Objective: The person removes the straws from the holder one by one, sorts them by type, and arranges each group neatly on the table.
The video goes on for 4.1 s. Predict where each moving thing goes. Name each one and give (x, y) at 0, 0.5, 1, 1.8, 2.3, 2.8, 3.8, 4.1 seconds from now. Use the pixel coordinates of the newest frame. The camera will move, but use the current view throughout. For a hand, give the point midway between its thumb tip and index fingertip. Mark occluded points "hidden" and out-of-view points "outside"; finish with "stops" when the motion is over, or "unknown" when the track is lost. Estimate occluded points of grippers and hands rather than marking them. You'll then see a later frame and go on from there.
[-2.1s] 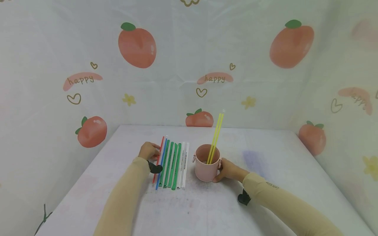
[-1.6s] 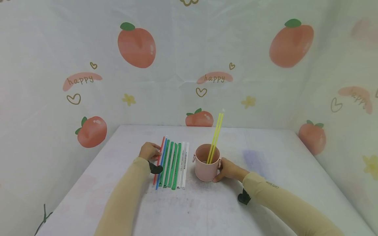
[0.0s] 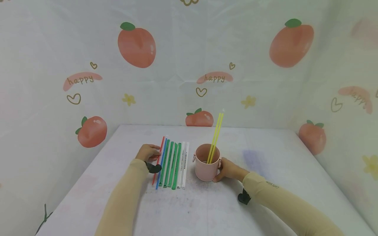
left hand: (158, 152) (157, 152) (156, 148) (176, 127) (197, 130) (205, 135) (212, 139) (213, 141)

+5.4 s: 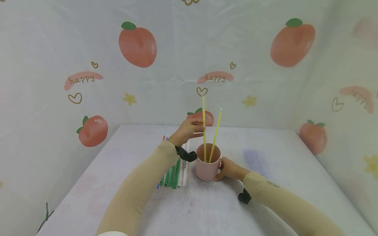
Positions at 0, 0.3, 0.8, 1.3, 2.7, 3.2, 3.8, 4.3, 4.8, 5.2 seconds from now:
yellow wrapped straw: (204, 129) (200, 126) (190, 122) (180, 126) (158, 155) (156, 158) stops
left hand: (204, 126) (199, 119) (188, 114) (177, 118) (156, 148) (155, 153) stops

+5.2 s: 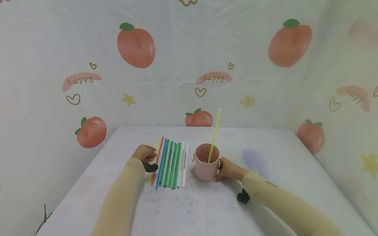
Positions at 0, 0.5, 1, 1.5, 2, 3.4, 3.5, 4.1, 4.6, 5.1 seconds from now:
yellow wrapped straw: (214, 137) (214, 137) (214, 137) (214, 137) (214, 137) (214, 137) (214, 137) (213, 137) (211, 134) (205, 129)
left hand: (153, 154) (153, 154) (158, 140) (178, 128) (198, 128) (213, 137) (213, 138) (213, 139) (211, 133) (203, 122)

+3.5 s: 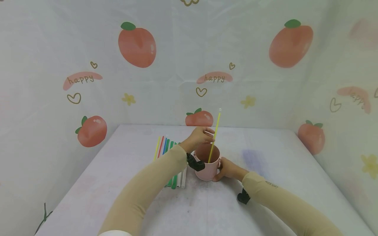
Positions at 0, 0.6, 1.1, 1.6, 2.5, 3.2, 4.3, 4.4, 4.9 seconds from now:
yellow wrapped straw: (214, 137) (214, 137) (212, 134) (205, 129) (183, 118) (170, 130) (152, 151) (151, 153) (151, 158)
left hand: (214, 137) (213, 138) (211, 133) (204, 122) (180, 109) (167, 119) (151, 140) (151, 142) (151, 149)

